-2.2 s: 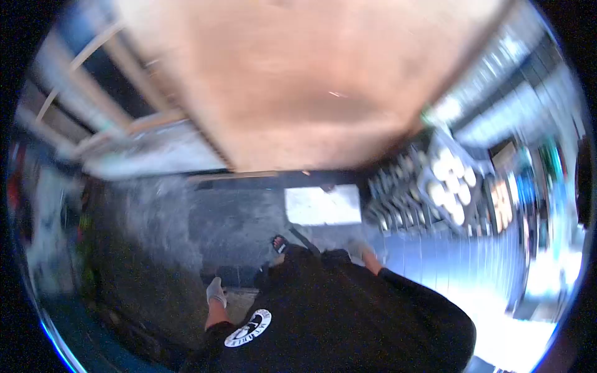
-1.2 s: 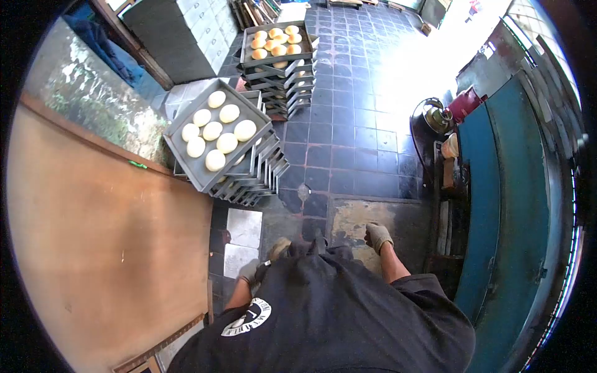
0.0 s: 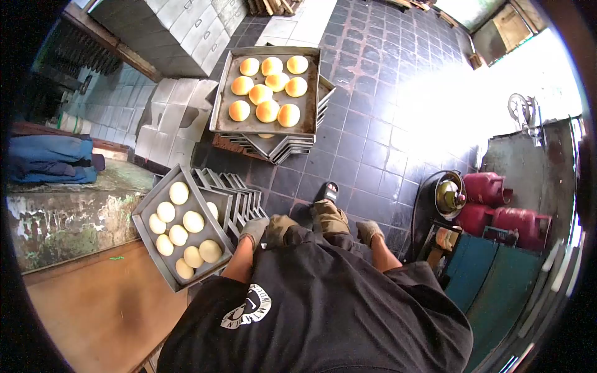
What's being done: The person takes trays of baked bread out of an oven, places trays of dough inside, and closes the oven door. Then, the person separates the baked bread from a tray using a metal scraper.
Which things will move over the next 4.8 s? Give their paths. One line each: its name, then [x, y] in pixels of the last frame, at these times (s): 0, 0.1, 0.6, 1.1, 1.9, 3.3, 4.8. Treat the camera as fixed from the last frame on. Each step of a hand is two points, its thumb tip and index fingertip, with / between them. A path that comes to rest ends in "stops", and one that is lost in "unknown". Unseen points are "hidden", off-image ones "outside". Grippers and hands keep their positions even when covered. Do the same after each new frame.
left hand: [267, 223]/[265, 223] [270, 208]/[271, 210] [260, 161]/[262, 164] [262, 138]/[256, 140] [258, 141]/[251, 139] [258, 199]/[259, 200] [300, 218]/[300, 213]
right hand: [358, 224]/[357, 230] [364, 200]/[362, 204] [342, 111]/[344, 114] [320, 89]/[318, 90] [313, 87]/[322, 92] [303, 130]/[307, 133] [366, 287]/[364, 286]

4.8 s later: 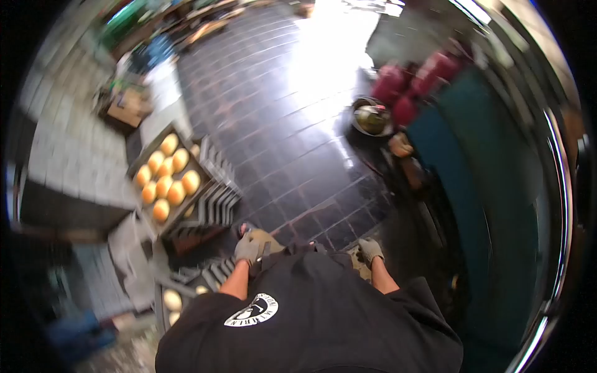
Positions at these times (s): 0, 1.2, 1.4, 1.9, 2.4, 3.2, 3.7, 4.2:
left hand: [257, 240]/[255, 238] [415, 221]/[414, 225] [429, 233]/[427, 235] [439, 290]/[435, 289] [441, 302]/[439, 299] [466, 312]/[464, 309] [448, 329]/[446, 325] [453, 335]/[450, 334]
right hand: [360, 239]/[359, 240] [416, 316]/[406, 317] [398, 311]/[389, 313] [393, 346]/[390, 343] [428, 345]/[423, 344] [448, 355]/[444, 355] [431, 371]/[428, 371] [438, 368]/[434, 369]

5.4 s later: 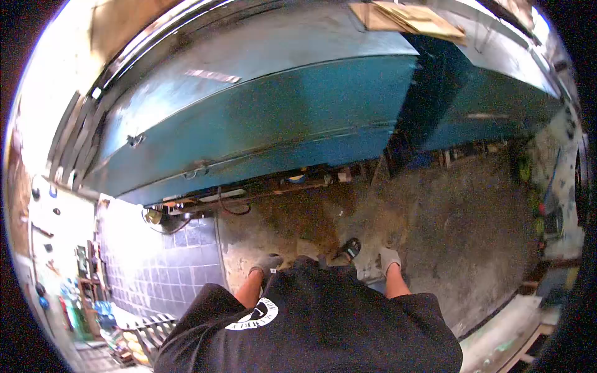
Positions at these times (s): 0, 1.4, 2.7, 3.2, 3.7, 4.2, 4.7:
lower teal oven door: [266, 163] [212, 179] [243, 200] stops
metal tray of nine baked buns: hidden hidden [142, 189] [144, 195] [146, 216] stops
dark metal tray of nine baked buns: hidden hidden [171, 179] [178, 184] [184, 206] stops
left hand: [281, 258]/[281, 257] [210, 282]/[213, 282] [170, 260]/[172, 258] [178, 312]/[183, 314] [143, 254]/[145, 255] [195, 286]/[197, 285] [174, 260]/[177, 262]
right hand: [379, 252]/[379, 254] [205, 179]/[217, 175] [151, 199]/[153, 189] [156, 208]/[161, 205] [147, 234]/[150, 230] [242, 172]/[254, 163] [266, 162]/[274, 159]

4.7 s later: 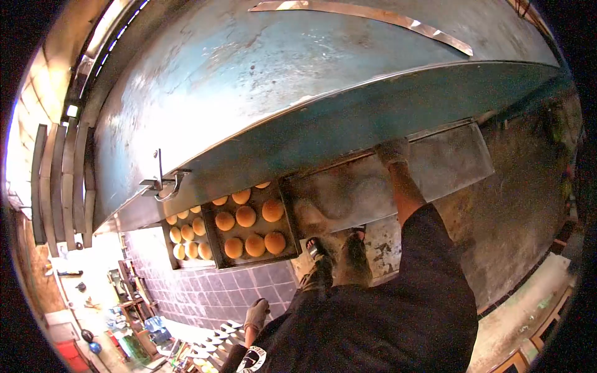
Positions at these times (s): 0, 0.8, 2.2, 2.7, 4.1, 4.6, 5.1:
upper teal oven door: [308, 135] [259, 178] [233, 260] [347, 360] stops
metal tray of nine baked buns: [188, 233] [188, 233] [188, 233] hidden [184, 337] [184, 336] [177, 322]
dark metal tray of nine baked buns: [247, 220] [247, 220] [247, 220] hidden [247, 361] [252, 359] [240, 327]
left hand: [265, 301]/[268, 300] [138, 222]/[120, 200] [217, 296]/[213, 290] [201, 277]/[204, 271] [195, 363]/[196, 358] [196, 357]/[195, 354] [190, 350]/[192, 344]
right hand: [376, 148]/[384, 142] [395, 252]/[407, 242] [333, 351]/[340, 350] [261, 291]/[268, 289] outside outside [251, 364]/[253, 360]

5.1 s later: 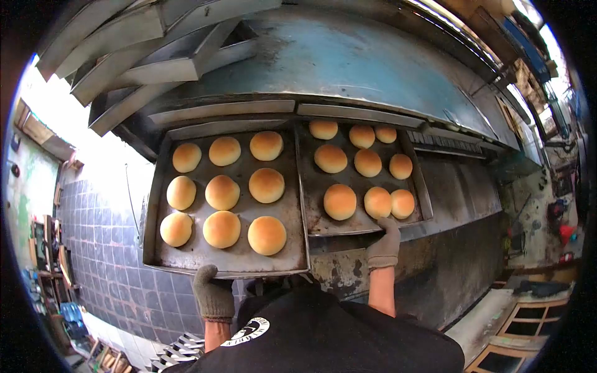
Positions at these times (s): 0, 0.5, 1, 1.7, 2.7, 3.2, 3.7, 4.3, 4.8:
metal tray of nine baked buns: [223, 194] [215, 193] [214, 147] [233, 122] stops
dark metal tray of nine baked buns: [364, 170] [357, 172] [342, 145] [348, 133] stops
silver tray of nine baked buns: hidden hidden hidden hidden hidden [435, 258] [457, 294] [478, 246] [463, 188]
dark grey tray of nine baked buns: hidden hidden hidden hidden hidden [468, 247] [495, 277] [506, 237] [493, 196]
left hand: [213, 274]/[216, 265] [201, 254]/[206, 249] [200, 164]/[204, 169] [388, 240]/[387, 237] [411, 235]/[407, 230] [426, 287]/[424, 284] [443, 332]/[441, 329] [461, 286]/[459, 283] [455, 225]/[451, 221]
right hand: [384, 222]/[383, 218] [378, 218]/[374, 212] [352, 154]/[348, 160] [399, 257]/[394, 245] [451, 228]/[451, 220] [463, 264]/[461, 262] [488, 298]/[487, 297] [501, 263]/[499, 260] [492, 224]/[490, 221]

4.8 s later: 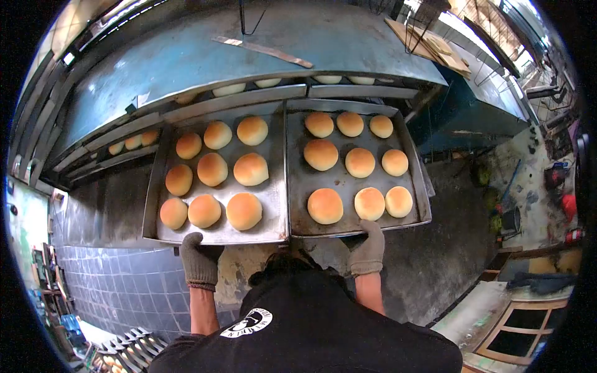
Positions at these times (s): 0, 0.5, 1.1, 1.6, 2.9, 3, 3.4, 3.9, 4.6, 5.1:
silver tray of nine baked buns: [216, 173] [221, 137] [231, 112] stops
dark grey tray of nine baked buns: [357, 168] [346, 126] [335, 98] stops
metal tray of pale dough buns: [233, 95] [233, 95] [236, 101] [226, 111] [256, 311] [251, 289] [237, 251] [237, 139] [239, 132] [239, 132]
grey tray of pale dough buns: [359, 86] [359, 86] [357, 91] [365, 101] [367, 287] [359, 267] [350, 226] [322, 127] [307, 125] [307, 125]
left hand: [199, 236]/[205, 227] [211, 149]/[221, 154] [213, 108]/[215, 107] [206, 146]/[207, 141] [245, 357]/[244, 353] [239, 340]/[237, 336] [220, 254]/[221, 249] [231, 225]/[232, 223] [237, 225]/[236, 223] [222, 289]/[225, 284]
right hand: [367, 223]/[364, 218] [352, 135]/[348, 136] [360, 91]/[355, 93] [369, 119]/[365, 114] [370, 321]/[367, 320] [363, 304]/[360, 303] [338, 231]/[334, 226] [339, 210]/[336, 209] [324, 222]/[325, 221] [269, 326]/[274, 326]

